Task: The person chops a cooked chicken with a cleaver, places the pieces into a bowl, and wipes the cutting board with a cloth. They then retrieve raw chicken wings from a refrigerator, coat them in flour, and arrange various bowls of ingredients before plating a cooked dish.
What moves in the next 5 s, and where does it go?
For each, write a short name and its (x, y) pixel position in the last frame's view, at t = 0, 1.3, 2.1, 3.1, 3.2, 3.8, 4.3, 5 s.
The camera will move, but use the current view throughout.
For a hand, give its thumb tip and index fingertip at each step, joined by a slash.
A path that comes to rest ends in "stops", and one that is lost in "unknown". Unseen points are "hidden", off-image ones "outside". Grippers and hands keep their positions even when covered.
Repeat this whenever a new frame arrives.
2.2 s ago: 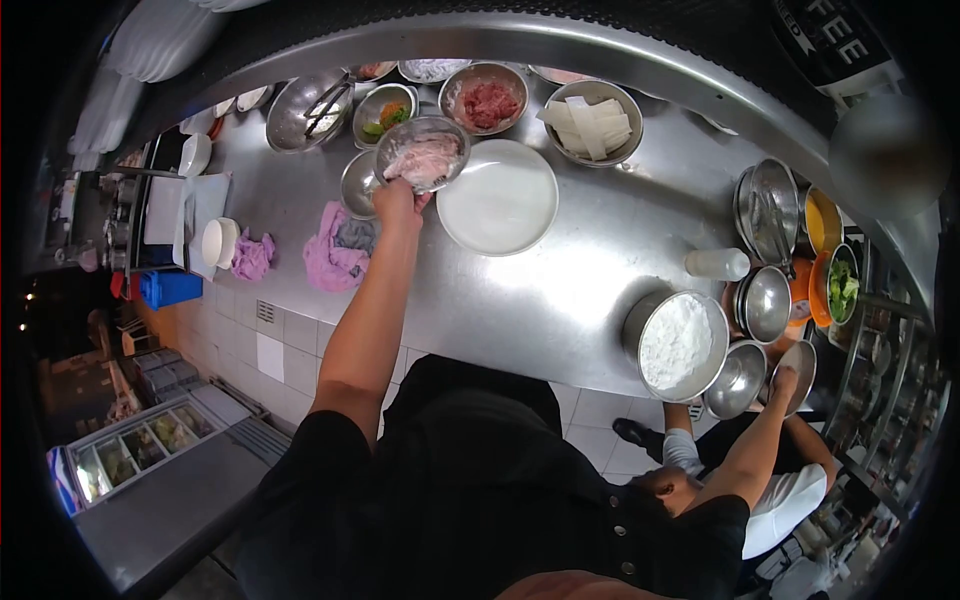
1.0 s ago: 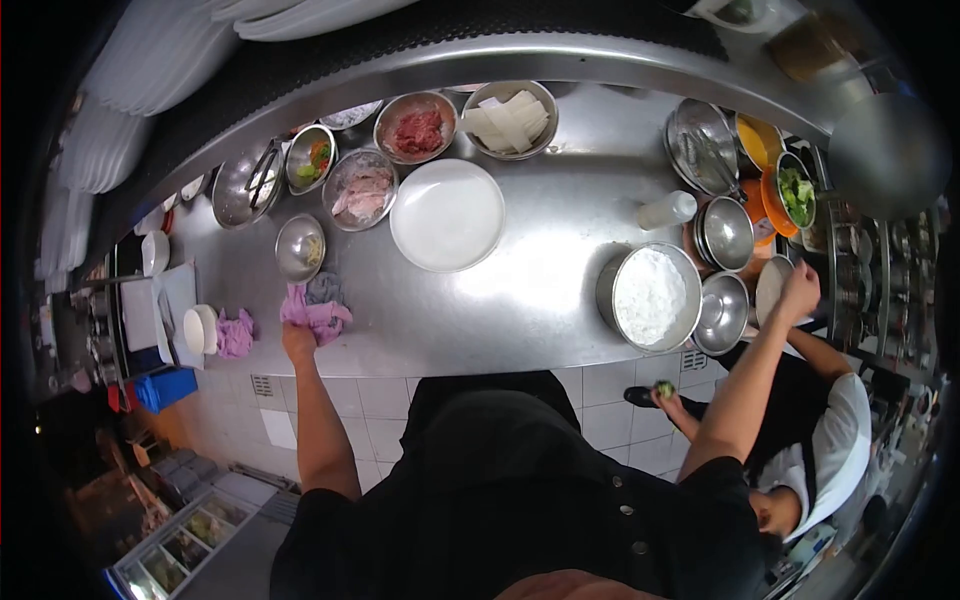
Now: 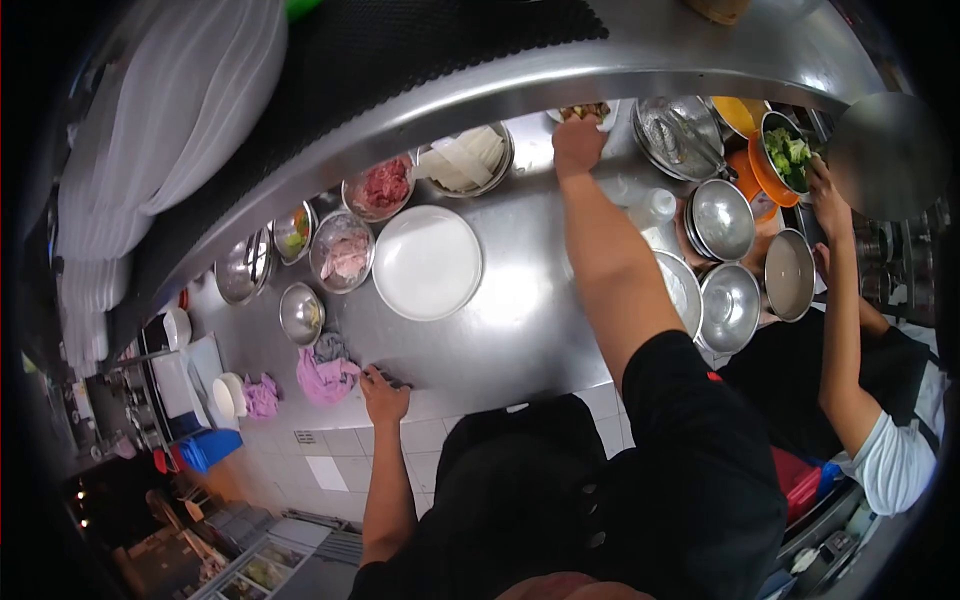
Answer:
large round white plate: (427, 262) (428, 264) (425, 263) (527, 157) stops
steel bowl of white slices: (463, 159) (463, 159) (463, 159) (463, 159) (463, 159) (463, 159) (463, 159) (592, 107)
square white dish of cooked meat and greens: (582, 114) (546, 280) stops
left hand: (404, 385)/(367, 363) (449, 206)/(441, 192) (435, 323)/(418, 310) (447, 354)/(422, 322) (458, 365)/(434, 330) unknown
right hand: (567, 119)/(580, 113) (532, 333)/(531, 341) (500, 115)/(515, 100) (718, 172)/(714, 167) (686, 86)/(678, 88) (619, 51)/(618, 57) (597, 44)/(586, 52) (589, 107)/(588, 104)

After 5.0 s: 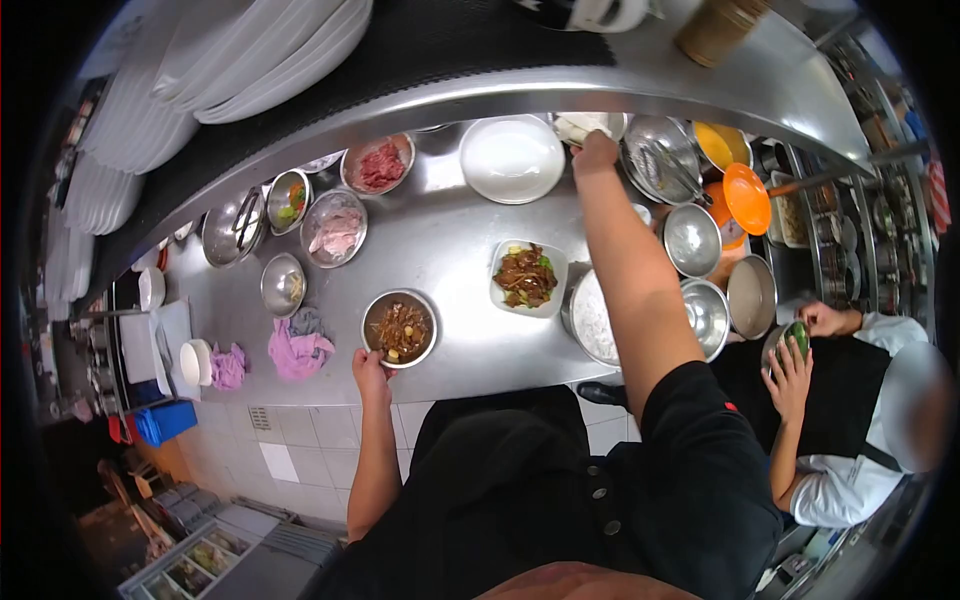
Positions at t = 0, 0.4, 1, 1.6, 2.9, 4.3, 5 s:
large round white plate: (511, 157) (512, 160) (524, 131) (524, 131) hidden hidden hidden
steel bowl of white slices: (586, 127) hidden hidden (580, 84) hidden hidden hidden
square white dish of cooked meat and greens: (526, 277) (526, 277) (526, 277) (525, 281) (732, 564) (877, 438) (900, 399)
small steel bowl of brown stew: (399, 328) (377, 329) (357, 310) (360, 320) hidden hidden hidden
left hand: (379, 345)/(375, 348) (365, 351)/(362, 354) (350, 334)/(348, 338) (347, 327)/(343, 324) (634, 480)/(628, 475) (818, 402)/(814, 401) (853, 382)/(851, 383)
right hand: (584, 127)/(583, 124) (556, 126)/(562, 132) (554, 180)/(551, 185) (540, 310)/(552, 302) (717, 576)/(721, 570) (869, 446)/(869, 443) (894, 403)/(893, 401)

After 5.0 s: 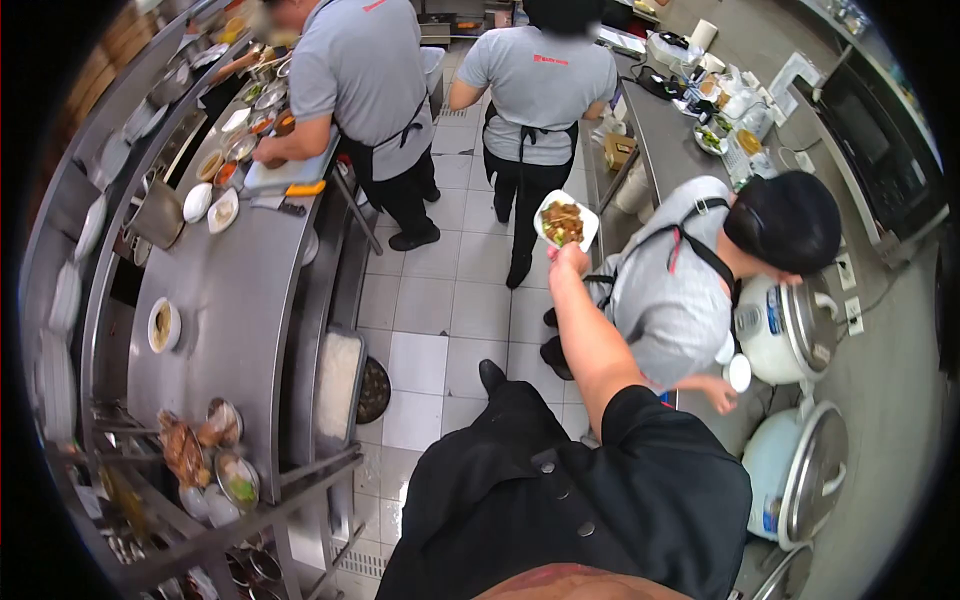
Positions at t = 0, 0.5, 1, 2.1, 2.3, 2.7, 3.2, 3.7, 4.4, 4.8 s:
square white dish of cooked meat and greens: (566, 222) (652, 144) (678, 155) hidden hidden hidden hidden hidden hidden hidden
left hand: (392, 526)/(393, 530) (403, 474)/(397, 476) (399, 485)/(387, 490) outside/(558, 599) outside outside outside outside unknown
right hand: (573, 240)/(569, 237) (650, 158)/(646, 159) (624, 158)/(619, 166) (380, 511)/(384, 509) outside/(369, 595) outside outside outside outside unknown

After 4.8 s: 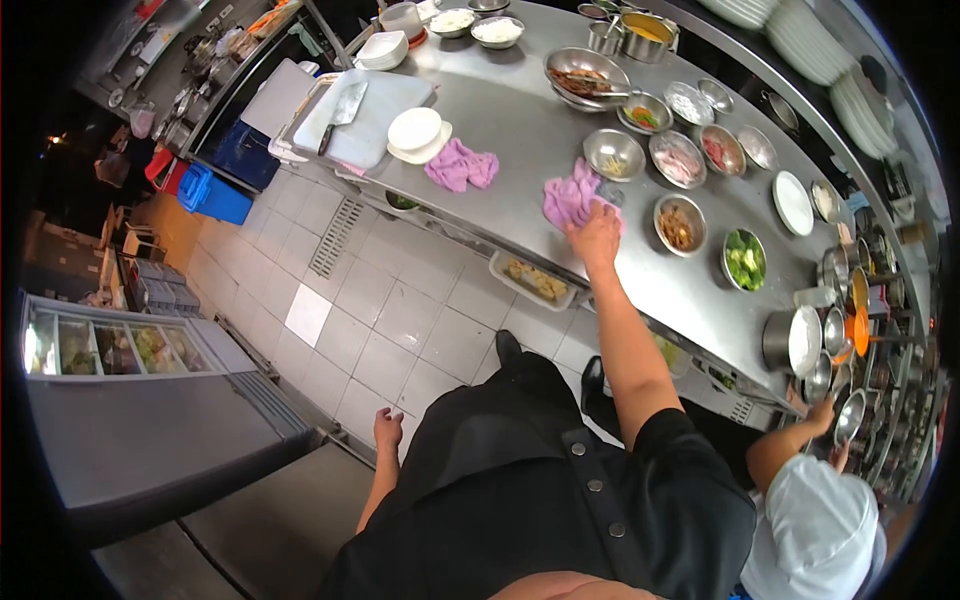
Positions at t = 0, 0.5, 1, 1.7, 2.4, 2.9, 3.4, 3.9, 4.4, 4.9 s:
pink and grey cloth: (576, 198) (554, 186) (479, 109) (678, 375) (635, 272) (625, 258) (634, 268) stops
pink cloth: (462, 167) (462, 164) (465, 180) (474, 181) (533, 179) stops
large steel colander bowl: (586, 78) (586, 78) (586, 78) (586, 78) (586, 78) (560, 69) (384, 57) (360, 55) (432, 34) (586, 80)
metal tongs: (605, 91) (605, 91) (605, 91) (605, 91) (605, 91) (605, 91) (437, 108) (493, 113) (590, 145) (604, 105)
roasted chicken: (579, 82) (579, 82) (579, 82) (579, 82) (579, 82) (553, 77) (390, 71) (378, 100) stops
left hand: (401, 406)/(387, 401) (468, 179)/(471, 157) (464, 179)/(477, 168) (475, 178)/(492, 159) (560, 74)/(550, 82) (517, 65)/(516, 67) (347, 68)/(349, 67) (328, 67)/(326, 61) (396, 36)/(394, 33) (551, 90)/(547, 87)
right hand: (571, 224)/(593, 202) (540, 176)/(554, 167) (458, 106)/(477, 86) (691, 338)/(695, 349) (612, 230)/(639, 230) (608, 177)/(632, 169) (426, 62)/(430, 59) (475, 73)/(469, 75) (575, 133)/(570, 128) (598, 88)/(601, 93)

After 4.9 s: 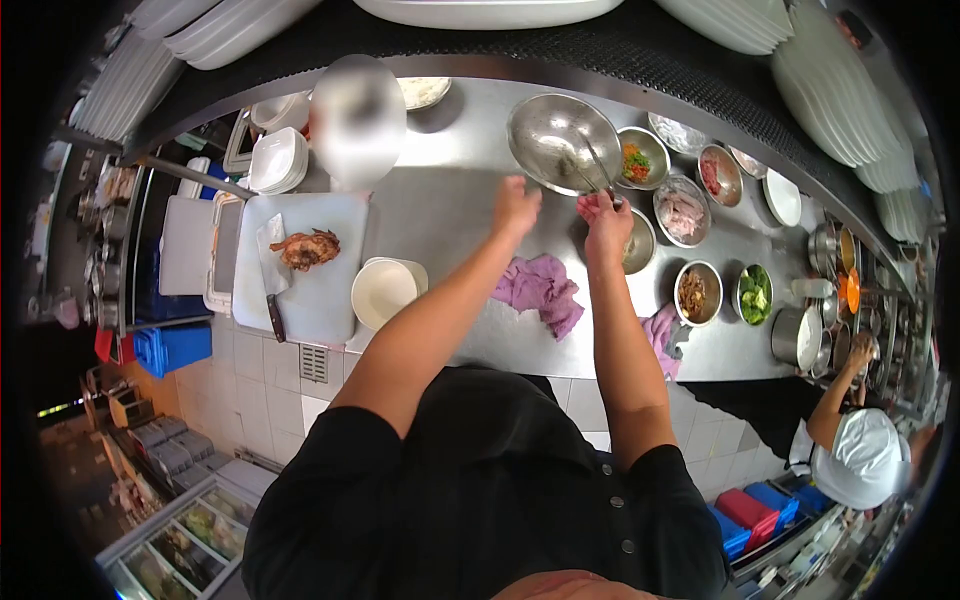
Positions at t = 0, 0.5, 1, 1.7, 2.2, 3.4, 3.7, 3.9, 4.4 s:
metal tongs: (591, 168) (573, 149) stops
empty square white dish: (276, 159) (276, 159) (276, 159) (276, 159) (284, 156) (400, 214) (391, 222) (384, 219) (384, 219)
left hand: (538, 191)/(526, 180) (497, 277)/(504, 258) (275, 298)/(263, 282) (229, 257)/(222, 247) (256, 179)/(257, 183) (372, 236)/(384, 229) (361, 245)/(370, 239) (297, 260)/(299, 246) (238, 300)/(231, 292)
right hand: (605, 187)/(606, 186) (521, 300)/(523, 290) (390, 278)/(395, 268) (381, 276)/(388, 258) (403, 289)/(419, 284) (422, 311)/(426, 306) (424, 311)/(428, 307) (437, 313)/(442, 309) (288, 246)/(286, 230)

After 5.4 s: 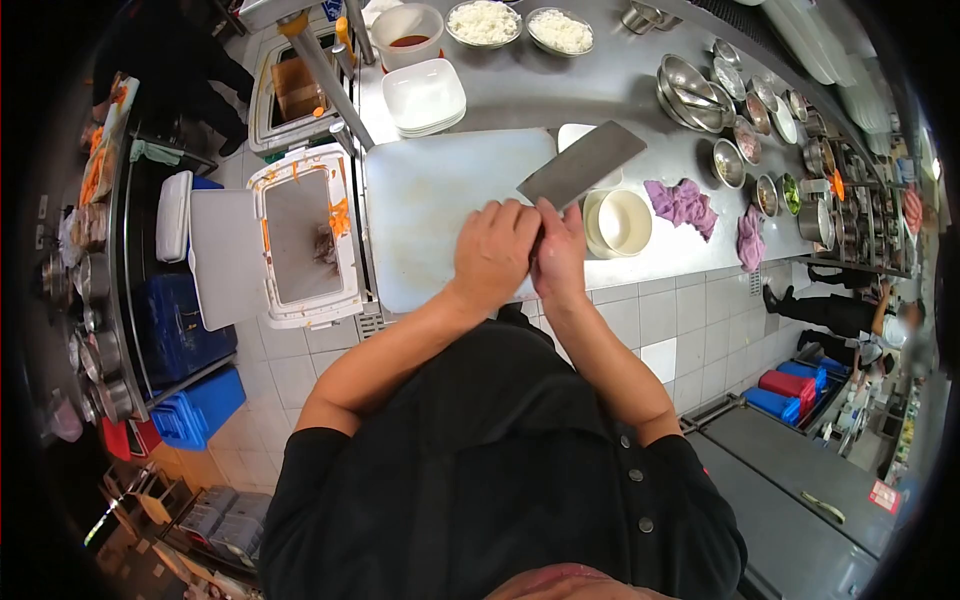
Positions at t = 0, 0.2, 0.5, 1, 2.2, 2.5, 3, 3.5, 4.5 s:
roasted chicken: (520, 223) (524, 231) (512, 230) (496, 229) (475, 218) (476, 217) (469, 212) stops
cleaver with dark handle: (579, 169) (591, 181) (624, 224) (595, 239) (502, 250) (481, 243) (476, 262) (464, 245) (522, 257)
left hand: (524, 232)/(521, 217) (527, 251)/(519, 232) (546, 239)/(557, 220) (473, 202)/(460, 191) (448, 256)/(451, 237) (448, 253)/(449, 232) (490, 183)/(507, 165) (446, 195)/(436, 182) (414, 275)/(411, 242)
right hand: (541, 199)/(544, 193) (590, 218)/(590, 211) (627, 257)/(624, 248) (604, 273)/(599, 267) (534, 274)/(542, 283) (512, 267)/(521, 270) (495, 279)/(503, 280) (496, 276)/(505, 274) (539, 289)/(550, 292)

